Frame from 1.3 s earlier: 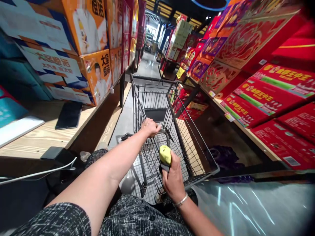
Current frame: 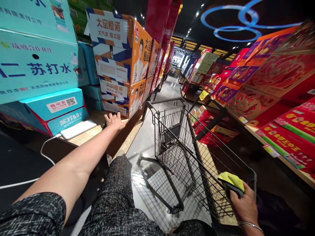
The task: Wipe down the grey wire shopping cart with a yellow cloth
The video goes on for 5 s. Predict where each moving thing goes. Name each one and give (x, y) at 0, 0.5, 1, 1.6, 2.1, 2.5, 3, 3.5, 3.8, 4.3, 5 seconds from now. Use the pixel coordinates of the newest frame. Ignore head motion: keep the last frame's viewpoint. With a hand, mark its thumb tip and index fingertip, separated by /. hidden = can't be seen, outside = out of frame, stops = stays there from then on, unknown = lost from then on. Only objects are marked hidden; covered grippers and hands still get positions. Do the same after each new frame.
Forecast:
grey wire shopping cart: (185, 154) (185, 154) (185, 149) (188, 144) (202, 150) (204, 152) (203, 152) (202, 152) (202, 150) stops
yellow cloth: (231, 182) (231, 181) (233, 176) (232, 165) (188, 141) (178, 144) (176, 143) (178, 149) (182, 144) (166, 139) (165, 137)
left hand: (127, 120)/(119, 114) (146, 127)/(146, 115) (159, 131)/(157, 130) (159, 124)/(161, 118) (169, 146)/(171, 136) (174, 148)/(174, 145) (174, 142)/(175, 144) (174, 153)/(174, 148) (162, 136)/(169, 132) (161, 142)/(164, 134) (161, 146)/(162, 143)
right hand: (230, 187)/(240, 180) (230, 187)/(241, 181) (234, 182)/(241, 175) (232, 169)/(236, 161) (189, 146)/(194, 135) (177, 152)/(188, 138) (169, 153)/(184, 138) (170, 156)/(176, 146) (175, 149)/(186, 136) (164, 142)/(165, 135) (166, 141)/(168, 134)

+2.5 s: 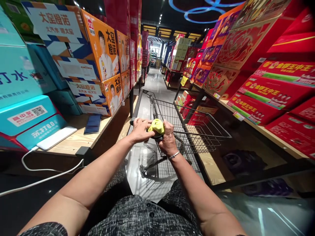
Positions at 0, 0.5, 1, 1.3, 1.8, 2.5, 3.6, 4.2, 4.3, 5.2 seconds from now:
yellow cloth: (157, 127) (154, 127) (157, 132) (161, 126) (145, 126) (146, 124) (144, 128) (156, 124) (157, 125) (150, 126)
left hand: (155, 132)/(155, 130) (153, 126)/(155, 128) (154, 135)/(155, 132) (142, 124)/(148, 119) (142, 130)/(145, 122) (142, 133)/(144, 131) (140, 127)/(146, 122) (149, 129)/(154, 118) (151, 129)/(153, 121) (145, 126)/(151, 120)
right hand: (158, 135)/(163, 120) (150, 137)/(158, 121) (151, 139)/(156, 130) (155, 133)/(163, 119) (143, 128)/(145, 123) (147, 128)/(148, 121) (148, 130)/(142, 128) (159, 128)/(158, 120) (160, 128)/(158, 120) (153, 130)/(149, 124)

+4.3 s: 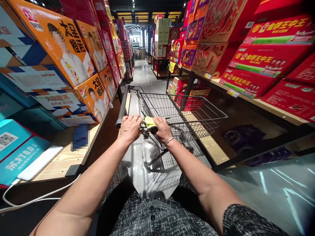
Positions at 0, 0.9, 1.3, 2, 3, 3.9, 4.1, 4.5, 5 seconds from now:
grey wire shopping cart: (172, 118) (172, 116) (168, 116) (167, 115) (164, 115) (160, 119) (159, 121) (160, 120) (158, 123)
yellow cloth: (150, 123) (142, 126) (158, 142) (158, 136) (163, 139) (153, 150) (153, 135) (163, 130) (203, 124)
left hand: (143, 129)/(144, 119) (136, 127)/(141, 119) (135, 125)/(137, 118) (145, 125)/(147, 120) (138, 128)/(141, 124) (136, 137)/(139, 131) (139, 137)/(140, 130) (148, 138)/(148, 129) (148, 138)/(148, 132)
right hand: (153, 126)/(149, 118) (146, 129)/(140, 123) (158, 144)/(155, 144) (161, 139)/(156, 139) (162, 145)/(157, 144) (156, 154)/(151, 153) (153, 142)/(148, 139) (166, 135)/(160, 127) (205, 129)/(202, 120)

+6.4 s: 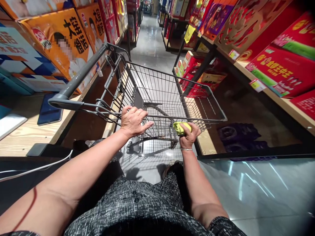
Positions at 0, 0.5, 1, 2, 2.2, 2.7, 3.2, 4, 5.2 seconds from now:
grey wire shopping cart: (158, 105) (160, 105) (159, 105) (160, 100) (163, 99) (153, 100) (152, 100) (155, 97) (159, 95)
yellow cloth: (181, 128) (193, 124) (206, 118) (204, 113) (194, 112) (175, 110) (202, 122) (171, 123) (179, 141)
left hand: (153, 122)/(146, 117) (153, 123)/(146, 116) (152, 121)/(147, 115) (151, 109)/(150, 104) (153, 107)/(152, 102) (141, 96)/(140, 96) (154, 103)/(155, 98) (176, 108)/(174, 115) (166, 116)/(172, 114)

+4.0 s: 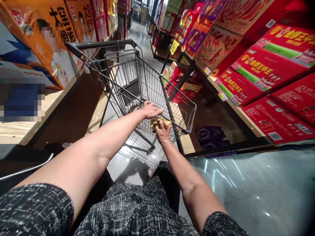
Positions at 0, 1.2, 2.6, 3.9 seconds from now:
grey wire shopping cart: (145, 98) (148, 97) (143, 96) (131, 93)
yellow cloth: (158, 124) (165, 141) (171, 125) (123, 129)
left hand: (164, 110)/(161, 116) (154, 117)/(160, 115) (155, 112)/(155, 111) (123, 110)/(127, 120)
right hand: (157, 129)/(153, 124) (167, 143)/(163, 141) (175, 131)/(171, 124) (128, 131)/(121, 123)

